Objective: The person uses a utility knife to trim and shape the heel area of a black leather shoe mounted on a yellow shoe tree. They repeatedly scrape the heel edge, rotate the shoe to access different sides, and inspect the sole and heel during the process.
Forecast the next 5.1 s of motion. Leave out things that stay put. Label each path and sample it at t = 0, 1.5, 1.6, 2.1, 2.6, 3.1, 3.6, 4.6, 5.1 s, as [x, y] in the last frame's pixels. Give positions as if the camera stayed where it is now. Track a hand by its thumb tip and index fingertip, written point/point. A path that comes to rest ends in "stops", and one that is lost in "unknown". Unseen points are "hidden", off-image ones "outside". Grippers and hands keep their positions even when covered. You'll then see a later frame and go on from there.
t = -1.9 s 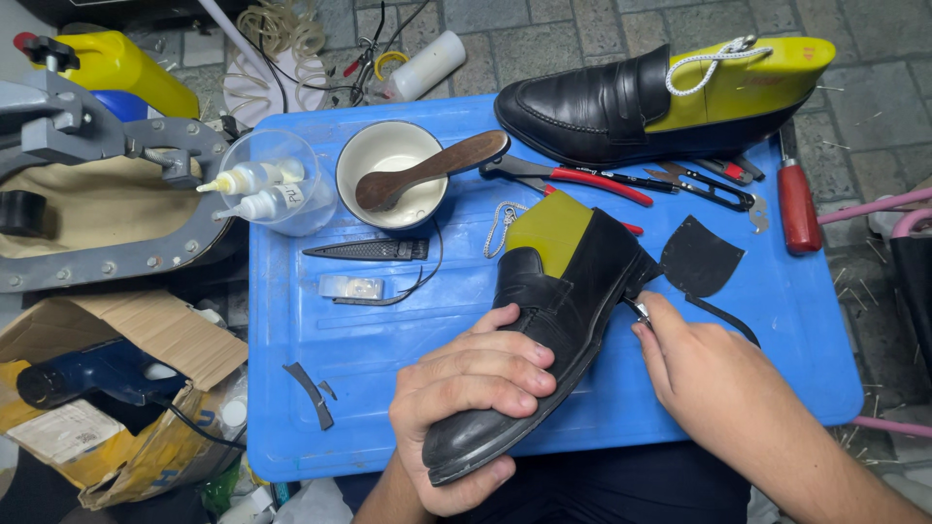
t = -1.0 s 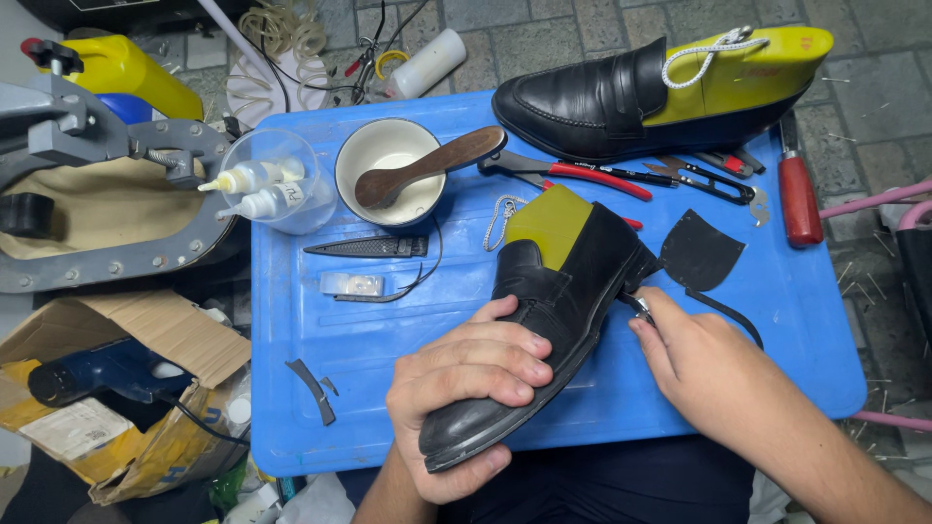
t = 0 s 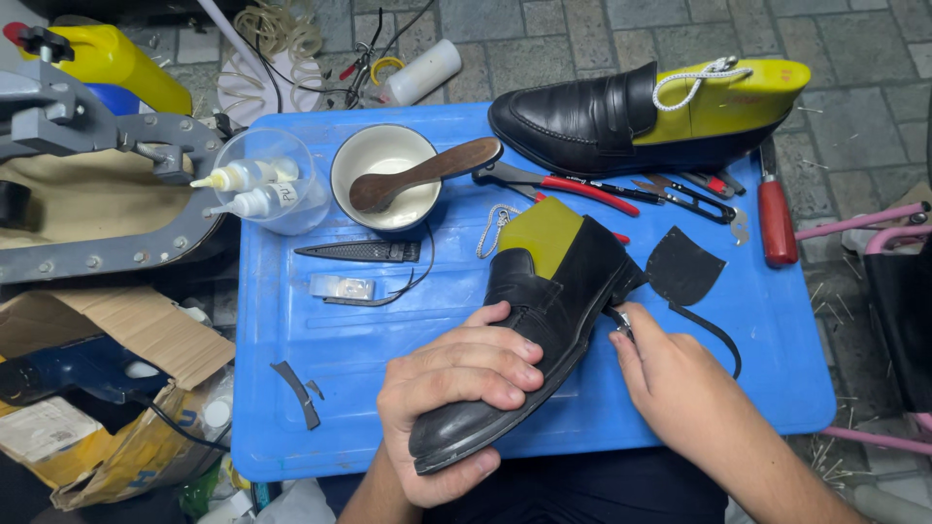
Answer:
right hand: [608, 340]/[620, 313] [612, 336]/[629, 327] [608, 341]/[624, 321] [599, 341]/[618, 325] [614, 338]/[631, 330] [611, 334]/[628, 329] [598, 335]/[607, 312] [606, 331]/[604, 309] [600, 335]/[611, 323]

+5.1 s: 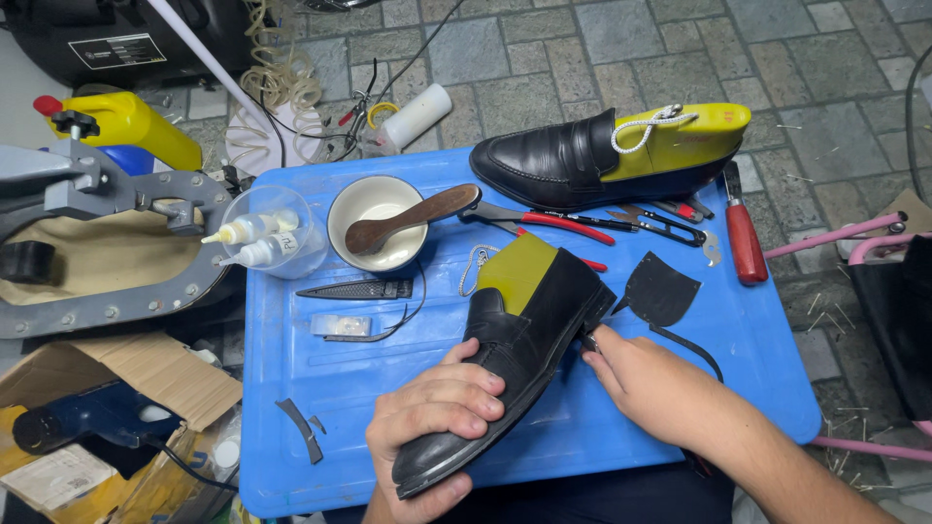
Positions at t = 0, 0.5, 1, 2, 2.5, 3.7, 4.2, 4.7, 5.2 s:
black leather loafer on yellow shoe tree: [517, 349] [520, 349] [519, 351] [511, 348] [497, 353] [501, 356] [492, 349] stops
black and red utility knife: [590, 344] [592, 346] [590, 348] [585, 350] [569, 356] [577, 364] [571, 362] stops
left hand: [466, 482]/[478, 426] [469, 488]/[481, 435] [471, 490]/[481, 437] [448, 490]/[459, 436] [414, 468]/[423, 429] [554, 382]/[551, 360] [548, 383]/[538, 361] [546, 381]/[535, 373] [542, 384]/[536, 365]
right hand: [585, 361]/[596, 348] [587, 366]/[590, 343] [586, 365]/[596, 354] [578, 370]/[588, 351] [569, 373]/[588, 369] [575, 381]/[593, 375] [569, 380]/[591, 387] [564, 377]/[583, 376] [565, 381]/[585, 384]

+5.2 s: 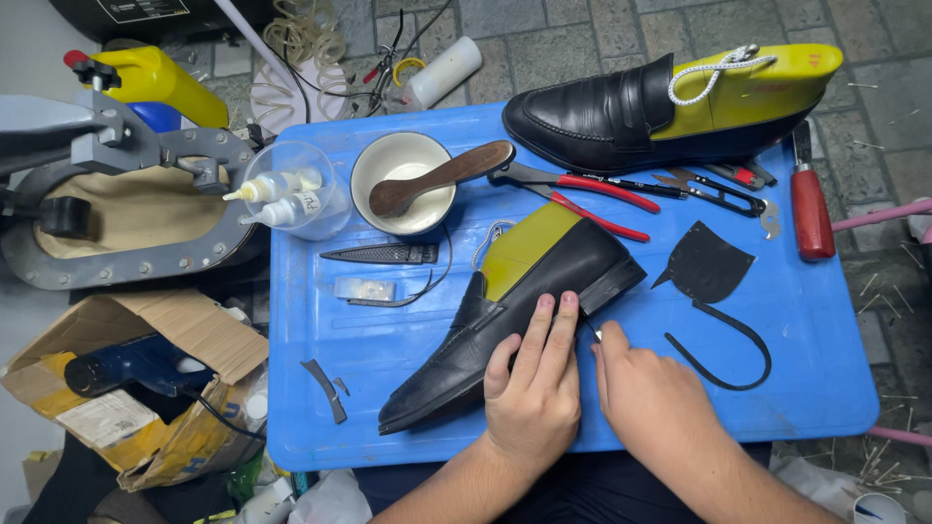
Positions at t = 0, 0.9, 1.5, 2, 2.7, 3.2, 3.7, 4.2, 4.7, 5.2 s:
left hand: [570, 354]/[564, 335] [568, 356]/[561, 342] [567, 354]/[562, 337] [568, 356]/[563, 344] [561, 355]/[557, 348] [564, 360]/[560, 353] [562, 365]/[558, 357] [561, 366]/[558, 361] [561, 368]/[556, 363] [559, 368]/[552, 373]
right hand: [595, 352]/[616, 356] [589, 349]/[606, 344] [586, 348]/[601, 345] [586, 348]/[603, 346] [591, 353]/[608, 349] [589, 351]/[606, 349] [589, 346]/[603, 341] [586, 345]/[604, 341] [588, 350]/[607, 348] [595, 358]/[615, 354]

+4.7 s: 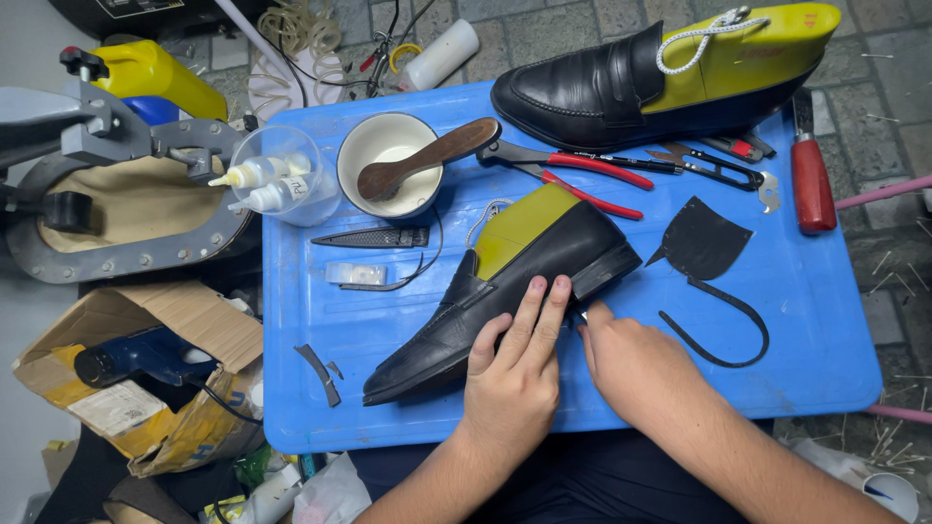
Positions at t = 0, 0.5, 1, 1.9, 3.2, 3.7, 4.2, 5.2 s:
black leather loafer on yellow shoe tree: [505, 290] [507, 291] [506, 291] [498, 291] [497, 290] [495, 309] [495, 303] [505, 299]
black and red utility knife: [582, 317] [593, 320] [582, 316] [572, 312] [600, 328] [666, 326] [641, 312] [612, 340]
left hand: [550, 349]/[546, 345] [548, 350]/[542, 355] [549, 352]/[544, 347] [541, 354]/[537, 358] [533, 349]/[525, 348] [562, 335]/[563, 319] [554, 340]/[542, 329] [553, 329]/[543, 333]
right hand: [582, 332]/[603, 329] [589, 340]/[609, 335] [582, 332]/[601, 327] [575, 330]/[594, 327] [591, 341]/[614, 338] [609, 319]/[633, 263] [589, 302]/[616, 225] [603, 351]/[617, 348]

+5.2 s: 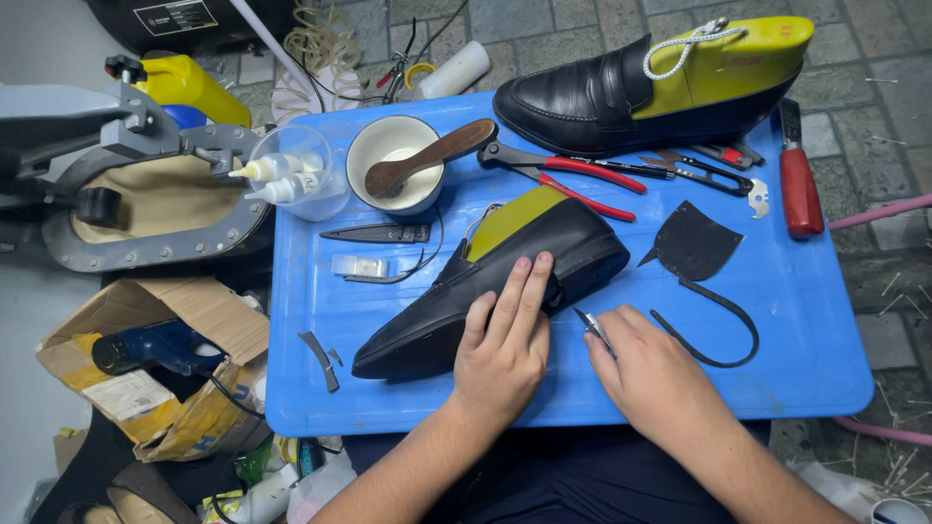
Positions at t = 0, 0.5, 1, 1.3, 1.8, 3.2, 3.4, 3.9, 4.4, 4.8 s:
black leather loafer on yellow shoe tree: [495, 285] [493, 282] [495, 279] [497, 273] [495, 274] [489, 272] [472, 279] [501, 270] [544, 245] [535, 286]
black and red utility knife: [597, 330] [574, 314] [573, 313] [574, 313] [603, 331] [647, 317] [638, 316] [648, 313] [654, 308] [659, 304]
left hand: [539, 314]/[531, 320] [538, 313]/[530, 320] [540, 316]/[535, 307] [540, 321]/[536, 294] [533, 344]/[520, 318] [373, 317]/[369, 323] [385, 337]/[336, 292] [466, 320]/[395, 257] [524, 346]/[493, 166] [532, 341]/[525, 213]
right hand: [588, 340]/[603, 339] [572, 330]/[592, 332] [571, 328]/[587, 328] [570, 330]/[586, 328] [591, 337]/[614, 338] [617, 283]/[651, 284] [606, 285]/[641, 286] [637, 263]/[658, 269] [642, 263]/[665, 268] [640, 267]/[667, 266]

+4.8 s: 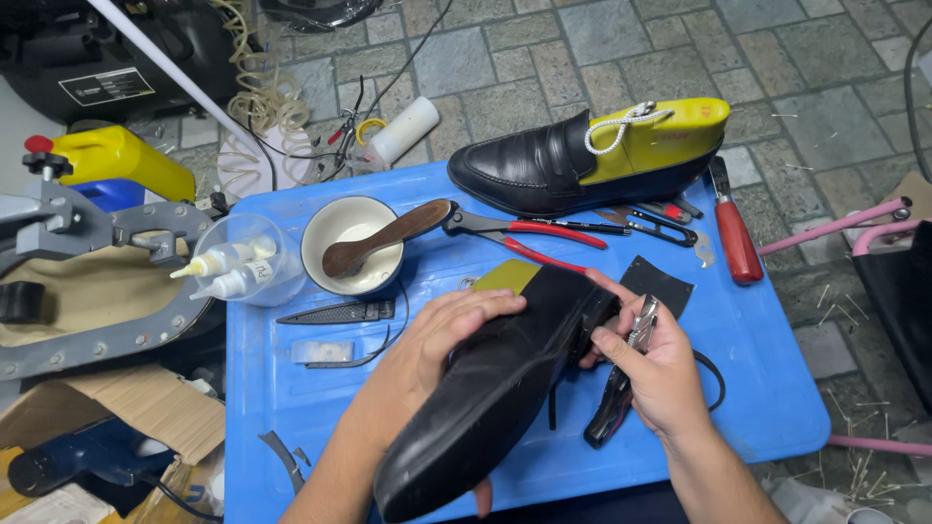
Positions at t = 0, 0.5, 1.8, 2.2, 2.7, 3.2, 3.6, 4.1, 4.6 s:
black leather loafer on yellow shoe tree: [502, 371] [464, 394] [388, 271] [392, 272] [399, 292] [406, 309] [420, 315] [407, 327] [404, 456]
black and red utility knife: [622, 370] [596, 341] [545, 374] [546, 378] [548, 376] [547, 349] [549, 348] [549, 353] [558, 390]
left hand: [504, 440]/[486, 323] [489, 336]/[434, 308] [410, 375]/[382, 265] [419, 373]/[383, 266] [433, 398]/[418, 300] [443, 414]/[414, 297] [463, 416]/[417, 297] [446, 426]/[423, 311] [397, 500]/[374, 461]
right hand: [601, 333]/[625, 331] [559, 312]/[594, 306] [518, 356]/[526, 338] [519, 359]/[512, 333] [525, 355]/[514, 329] [520, 309]/[501, 289] [516, 309]/[498, 293] [511, 318]/[496, 299] [503, 366]/[487, 343]

